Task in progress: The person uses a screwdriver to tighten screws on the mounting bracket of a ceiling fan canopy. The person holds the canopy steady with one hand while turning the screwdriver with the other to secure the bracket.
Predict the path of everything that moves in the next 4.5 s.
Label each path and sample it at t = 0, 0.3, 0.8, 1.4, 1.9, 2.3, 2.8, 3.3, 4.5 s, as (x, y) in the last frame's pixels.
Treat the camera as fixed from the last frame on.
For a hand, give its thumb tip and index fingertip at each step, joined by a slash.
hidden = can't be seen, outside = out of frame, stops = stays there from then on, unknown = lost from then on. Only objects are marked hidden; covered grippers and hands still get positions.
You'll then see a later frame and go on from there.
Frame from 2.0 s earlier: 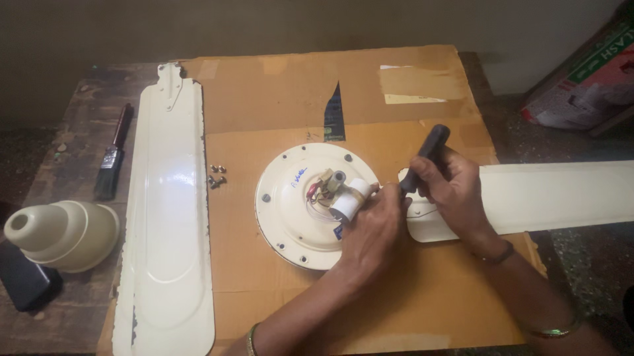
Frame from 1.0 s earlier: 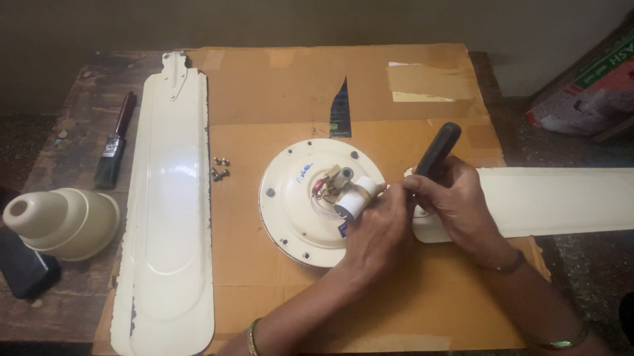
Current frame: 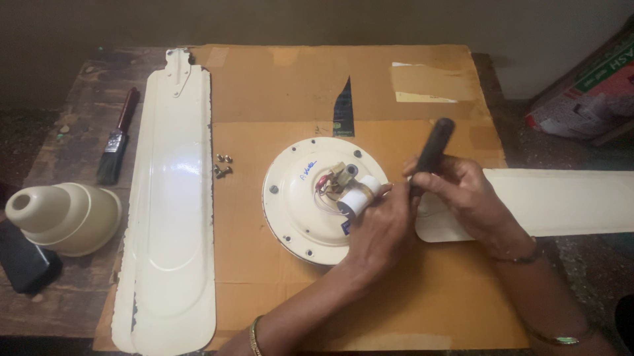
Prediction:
black-handled screwdriver: (427, 161) (429, 167) (437, 173) (444, 159) (460, 165) (453, 167) (449, 166) (449, 173) (429, 180)
left hand: (415, 197)/(402, 192) (413, 199)/(400, 193) (410, 201)/(398, 197) (437, 191)/(423, 146) (474, 185)/(470, 138) (462, 185)/(464, 147) (458, 186)/(461, 146) (457, 187)/(454, 155) (429, 193)/(428, 166)
right hand: (417, 182)/(408, 178) (419, 187)/(406, 175) (430, 176)/(434, 171) (432, 170)/(434, 167) (430, 187)/(435, 171) (427, 187)/(435, 165) (425, 186)/(432, 164) (413, 208)/(404, 198) (409, 208)/(406, 198)

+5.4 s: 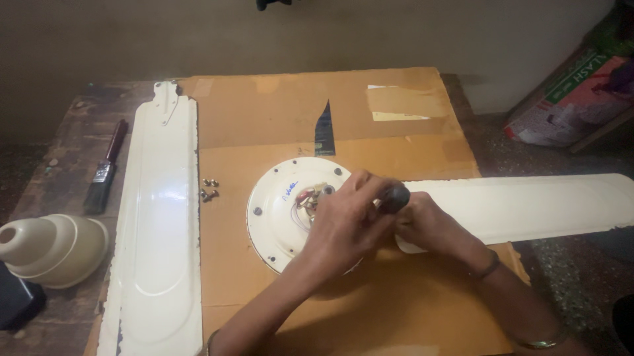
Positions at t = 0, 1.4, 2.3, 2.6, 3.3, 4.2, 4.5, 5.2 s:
black-handled screwdriver: (390, 201) (401, 215) (388, 207) (394, 205) (398, 209) (395, 207) (390, 214) (397, 219)
left hand: (394, 215)/(393, 190) (393, 235)/(406, 202) (394, 223)/(395, 198) (390, 225)/(395, 195) (395, 232)/(402, 196) (384, 229)/(401, 193) (392, 227)/(390, 197) (396, 234)/(397, 203)
right hand: (384, 224)/(377, 217) (390, 232)/(384, 216) (387, 226)/(384, 219) (387, 225)/(385, 212) (389, 227)/(391, 216) (390, 229)/(387, 214) (386, 230)/(388, 217) (384, 230)/(381, 212)

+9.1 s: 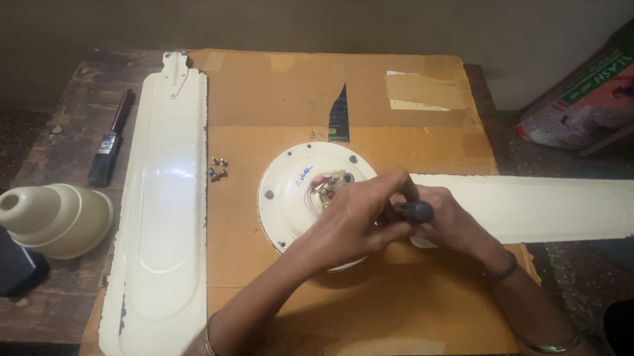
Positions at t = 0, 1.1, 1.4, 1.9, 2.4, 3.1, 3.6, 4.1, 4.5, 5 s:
black-handled screwdriver: (412, 212) (402, 190) (404, 190) (405, 195) (413, 207) (412, 203) (414, 207) (413, 206) (415, 209) (417, 224)
left hand: (412, 227)/(410, 196) (406, 209)/(404, 178) (403, 212)/(406, 178) (398, 214)/(400, 184) (404, 222)/(413, 192) (406, 226)/(410, 185) (406, 228)/(422, 188) (402, 224)/(420, 189) (403, 228)/(419, 192) (408, 232)/(418, 203)
right hand: (392, 212)/(397, 208) (399, 219)/(398, 201) (398, 218)/(394, 206) (397, 215)/(393, 206) (401, 217)/(393, 203) (397, 223)/(395, 204) (401, 223)/(392, 203) (400, 216)/(396, 203) (403, 222)/(395, 207) (402, 226)/(395, 211)

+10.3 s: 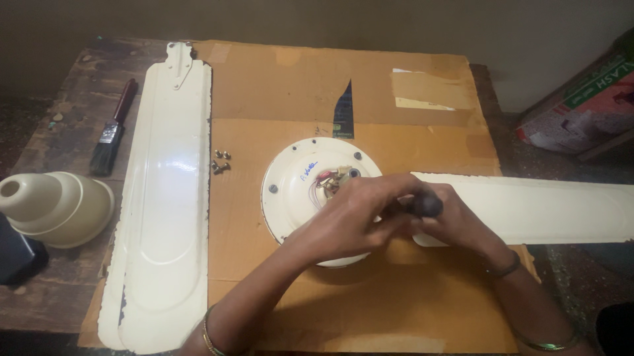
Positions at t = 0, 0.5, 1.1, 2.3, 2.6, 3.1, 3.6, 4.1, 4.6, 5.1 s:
left hand: (412, 224)/(428, 191) (413, 222)/(419, 192) (413, 228)/(433, 197) (416, 227)/(427, 194) (414, 225)/(421, 188) (412, 228)/(428, 192) (415, 224)/(424, 196) (411, 225)/(413, 196) (413, 228)/(422, 190) (412, 229)/(426, 196)

